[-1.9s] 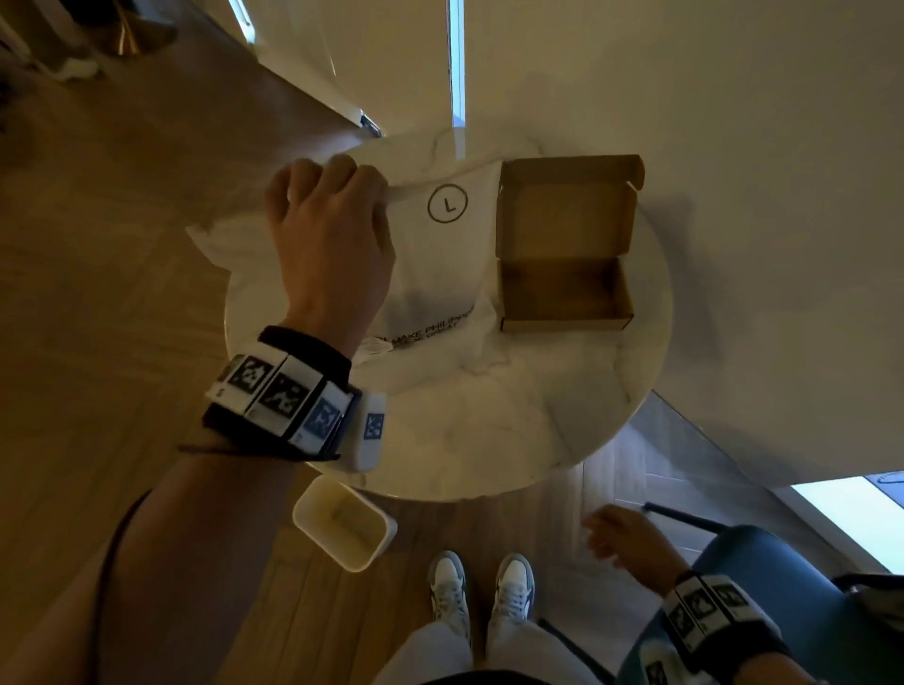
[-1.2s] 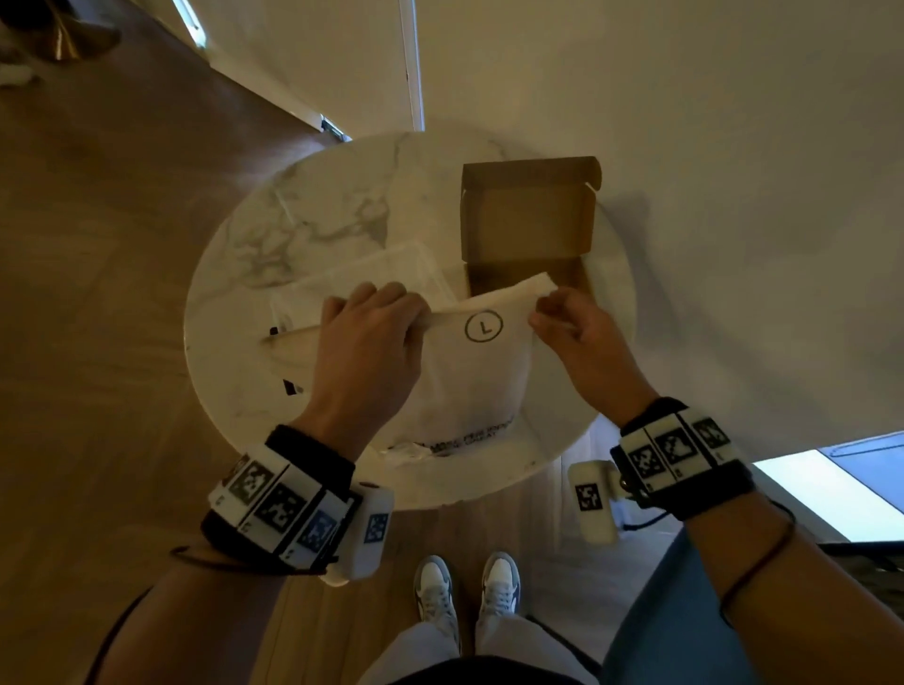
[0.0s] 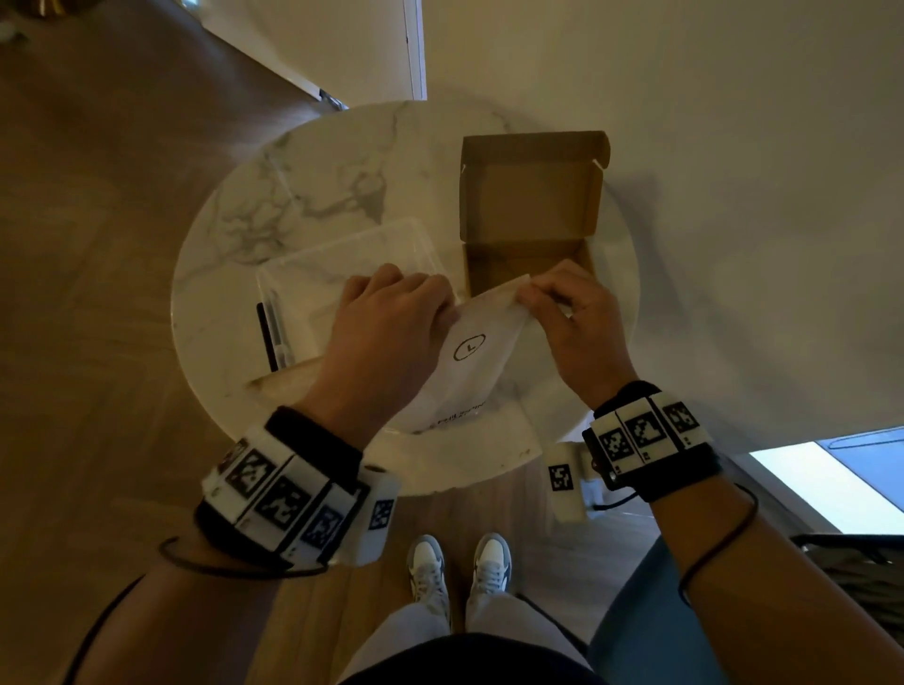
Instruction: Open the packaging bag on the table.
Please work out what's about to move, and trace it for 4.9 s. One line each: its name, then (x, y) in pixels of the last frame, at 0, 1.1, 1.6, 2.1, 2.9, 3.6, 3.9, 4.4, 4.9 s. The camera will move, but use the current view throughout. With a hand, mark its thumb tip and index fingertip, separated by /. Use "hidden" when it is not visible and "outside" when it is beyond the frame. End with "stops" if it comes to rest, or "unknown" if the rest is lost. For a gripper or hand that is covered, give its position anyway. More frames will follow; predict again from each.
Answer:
white translucent packaging bag: (449, 374) (446, 410) (437, 398) (450, 406) (460, 382) (449, 368) (449, 374) (455, 382) (452, 389)
left hand: (455, 307)/(441, 318) (409, 379)/(399, 397) (368, 354)/(367, 386) (457, 328)/(446, 360) (479, 320)/(467, 338) (422, 311)/(414, 329) (415, 322)/(415, 339) (397, 338)/(413, 336) (432, 345)/(437, 363)
right hand: (523, 286)/(520, 298) (433, 309)/(431, 376) (416, 328)/(423, 376) (441, 335)/(451, 393) (487, 308)/(452, 331) (489, 316)/(488, 341) (498, 304)/(472, 308) (468, 289)/(450, 320) (486, 307)/(474, 323)

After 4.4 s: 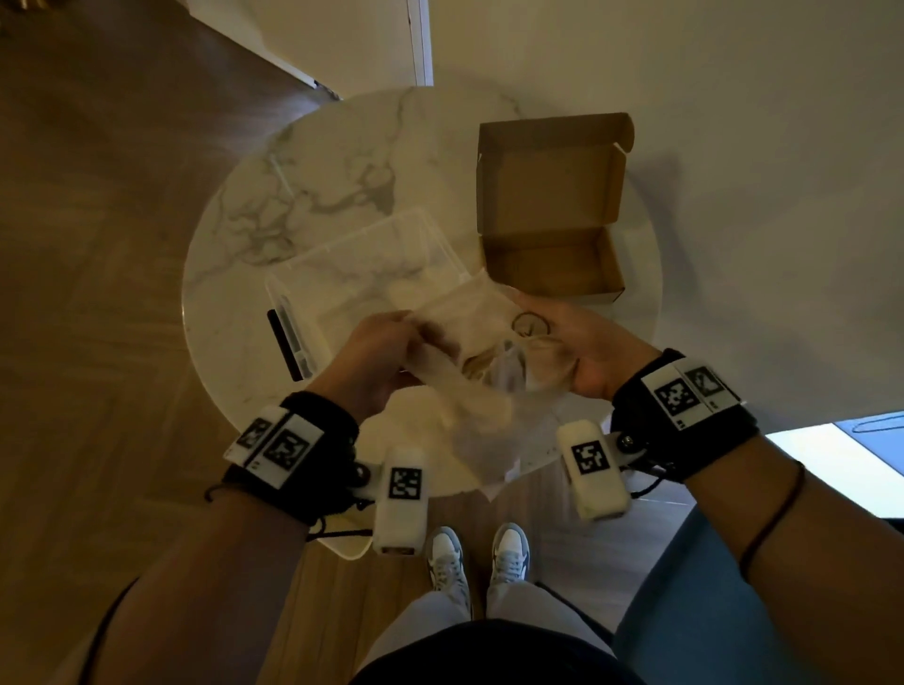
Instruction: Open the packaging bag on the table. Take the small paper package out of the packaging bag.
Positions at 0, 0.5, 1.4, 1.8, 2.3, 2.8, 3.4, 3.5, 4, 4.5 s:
white translucent packaging bag: (489, 384) (482, 390) (476, 378) (483, 378) (483, 391) (476, 412) (482, 426) (478, 419) (483, 407) (483, 410)
left hand: (425, 340)/(443, 337) (461, 345)/(466, 363) (453, 346)/(443, 365) (446, 403)/(464, 400) (462, 392)/(466, 386) (451, 402)/(459, 399) (439, 405)/(451, 408) (445, 392)/(433, 389) (458, 365)/(470, 368) (461, 350)/(469, 373)
right hand: (501, 287)/(480, 319) (514, 303)/(503, 321) (491, 320)/(494, 334) (514, 420)/(500, 403) (497, 400)/(491, 406) (500, 386)/(491, 393) (520, 394)/(505, 392) (519, 388)/(531, 380) (505, 337)/(495, 354) (496, 346)/(492, 365)

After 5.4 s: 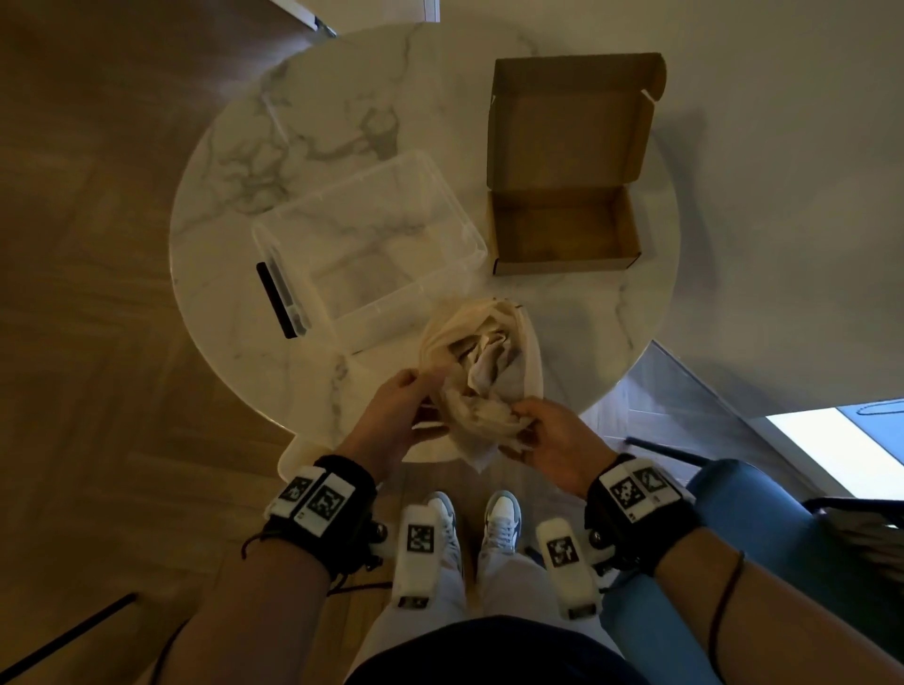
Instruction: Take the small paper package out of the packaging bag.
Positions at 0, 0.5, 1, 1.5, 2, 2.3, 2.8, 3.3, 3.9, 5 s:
white translucent packaging bag: (483, 376) (479, 394) (494, 395) (491, 380) (490, 377) (492, 381) (485, 388) (484, 395) (495, 406) (495, 406)
bunch of small paper packets: hidden hidden hidden hidden hidden hidden hidden (480, 374) (496, 353) (549, 383)
left hand: (449, 372)/(453, 384) (429, 440)/(425, 430) (477, 401)/(475, 399) (484, 434)/(480, 429) (453, 423)/(445, 421) (439, 379)/(435, 384) (469, 381)/(451, 388) (480, 397)/(453, 358) (487, 309)/(494, 316) (474, 305)/(476, 328)
right hand: (509, 412)/(492, 405) (504, 439)/(485, 424) (522, 333)/(531, 322) (508, 314)/(510, 315) (544, 313)/(560, 306) (535, 339)/(541, 337) (500, 398)/(504, 321) (508, 405)/(504, 329) (498, 340)/(493, 342) (564, 351)/(545, 361)

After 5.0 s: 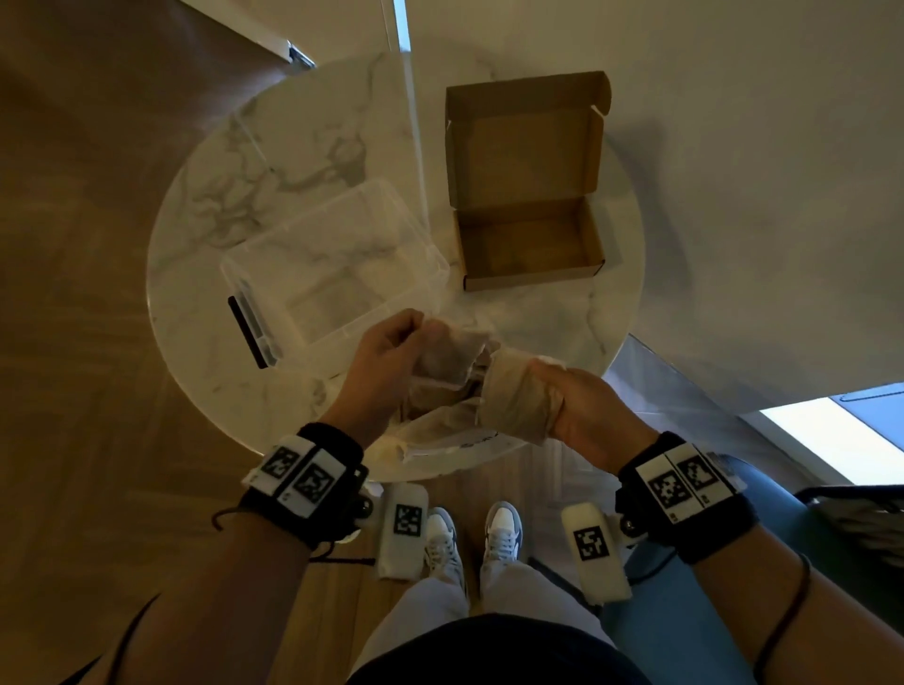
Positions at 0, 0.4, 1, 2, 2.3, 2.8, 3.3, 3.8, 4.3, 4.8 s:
bunch of small paper packets: (517, 395) (478, 417) (479, 422) (497, 381) (499, 395) (497, 384) (498, 403) (501, 390) (503, 368) (503, 383)
small paper packet: (449, 356) (470, 365) (479, 353) hidden hidden hidden hidden hidden hidden hidden
small paper packet: hidden hidden hidden hidden hidden (447, 337) (476, 370) (487, 374) hidden hidden
left hand: (434, 325)/(437, 347) (469, 341)/(469, 348) (456, 322)/(480, 327) (403, 367)/(398, 371) (441, 376)/(436, 360) (430, 316)/(433, 329) (468, 334)/(472, 349) (488, 328)/(488, 337) (420, 334)/(416, 351) (422, 360)/(423, 364)
right hand: (527, 363)/(514, 373) (484, 377)/(478, 393) (493, 383)/(472, 390) (495, 356)/(472, 351) (492, 377)/(475, 368) (543, 331)/(512, 328) (491, 370)/(477, 373) (524, 310)/(456, 337) (502, 342)/(483, 335) (500, 360)/(491, 356)

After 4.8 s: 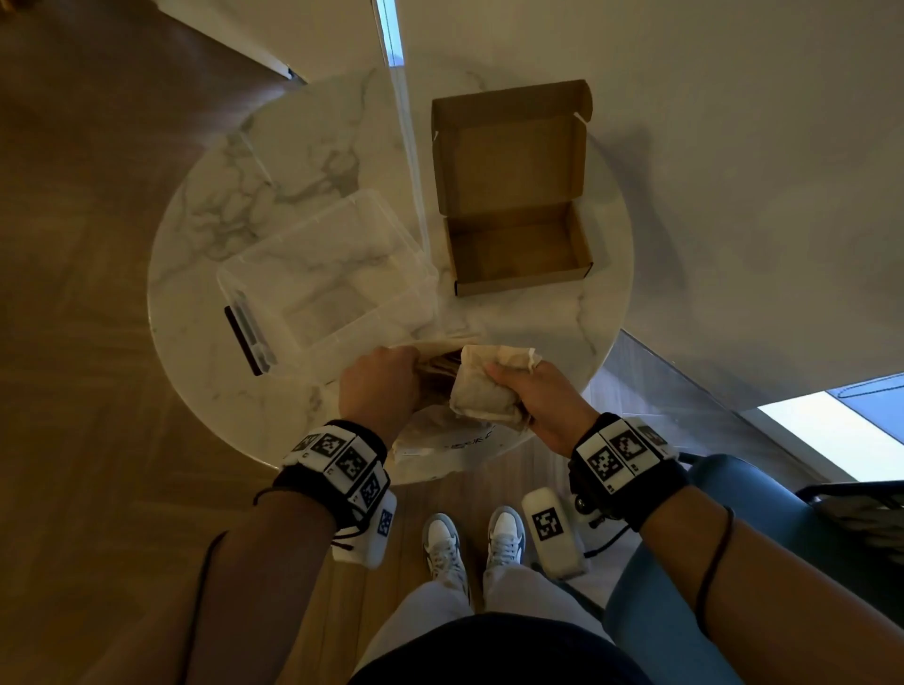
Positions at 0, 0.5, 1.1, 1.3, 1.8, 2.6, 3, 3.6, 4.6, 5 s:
bunch of small paper packets: (492, 384) (490, 385) (490, 388) (489, 390) (491, 394) (507, 397) (486, 392) (490, 398) (502, 374) (506, 374)
small paper packet: hidden (429, 374) (447, 364) (432, 372) (440, 370) (492, 382) hidden hidden hidden hidden
small paper packet: hidden hidden hidden hidden hidden hidden (415, 366) (482, 371) hidden hidden
left hand: (412, 364)/(414, 368) (415, 357)/(406, 373) (428, 348)/(426, 356) (402, 360)/(395, 371) (433, 368)/(420, 372) (483, 413)/(488, 411) (428, 358)/(419, 352) (475, 339)/(471, 358) (434, 375)/(419, 387) (412, 348)/(411, 360)
right hand: (487, 362)/(480, 358) (487, 361)/(478, 356) (489, 369)/(480, 364) (487, 367)/(477, 362) (485, 368)/(476, 367) (522, 333)/(465, 359) (489, 359)/(470, 359) (494, 366)/(473, 364) (505, 350)/(497, 344) (508, 350)/(504, 347)

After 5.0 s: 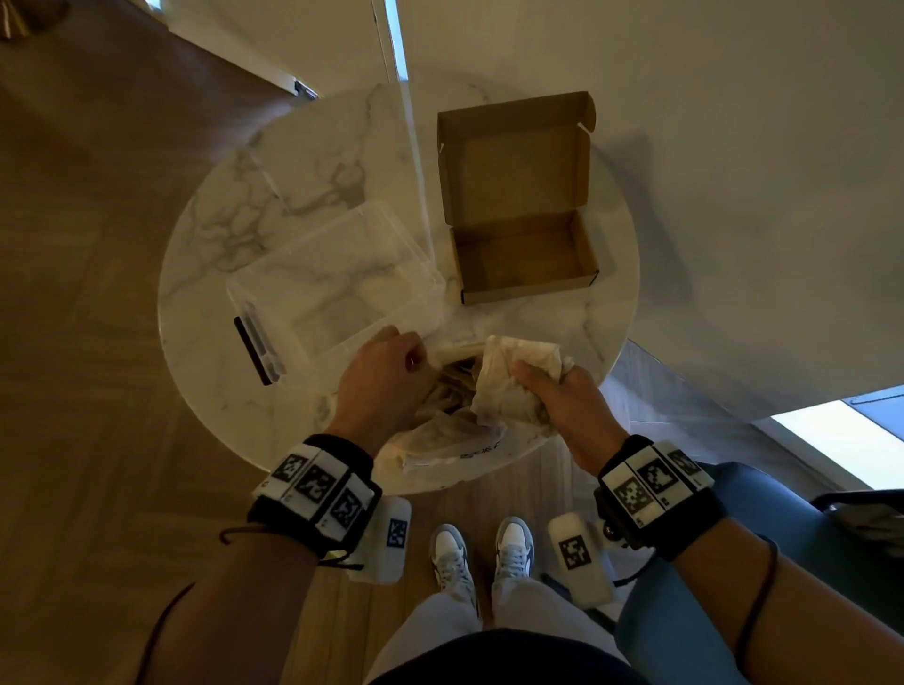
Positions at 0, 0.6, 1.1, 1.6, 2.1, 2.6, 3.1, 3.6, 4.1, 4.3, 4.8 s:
bunch of small paper packets: (514, 381) (509, 401) (491, 395) (485, 390) (507, 387) (502, 363) (524, 356) (543, 358) (514, 395) (518, 393) (527, 381)
small paper packet: hidden (483, 385) (469, 335) (440, 311) (501, 362) hidden hidden hidden hidden hidden hidden
small paper packet: hidden hidden hidden hidden hidden hidden hidden (467, 357) (513, 357) (510, 353) (506, 353)
left hand: (420, 356)/(419, 368) (474, 335)/(470, 351) (465, 318)/(454, 341) (436, 306)/(434, 319) (481, 402)/(505, 378) (475, 356)/(483, 350) (441, 373)/(447, 374) (455, 335)/(449, 358) (494, 311)/(490, 333) (499, 318)/(489, 342) (476, 305)/(482, 321)
right hand: (516, 357)/(511, 354) (504, 371)/(483, 374) (490, 360)/(485, 377) (483, 362)/(472, 378) (520, 338)/(473, 357) (502, 330)/(475, 340) (523, 327)/(511, 347) (534, 335)/(529, 342) (509, 367)/(503, 356) (515, 359)/(500, 354) (516, 351)/(498, 358)

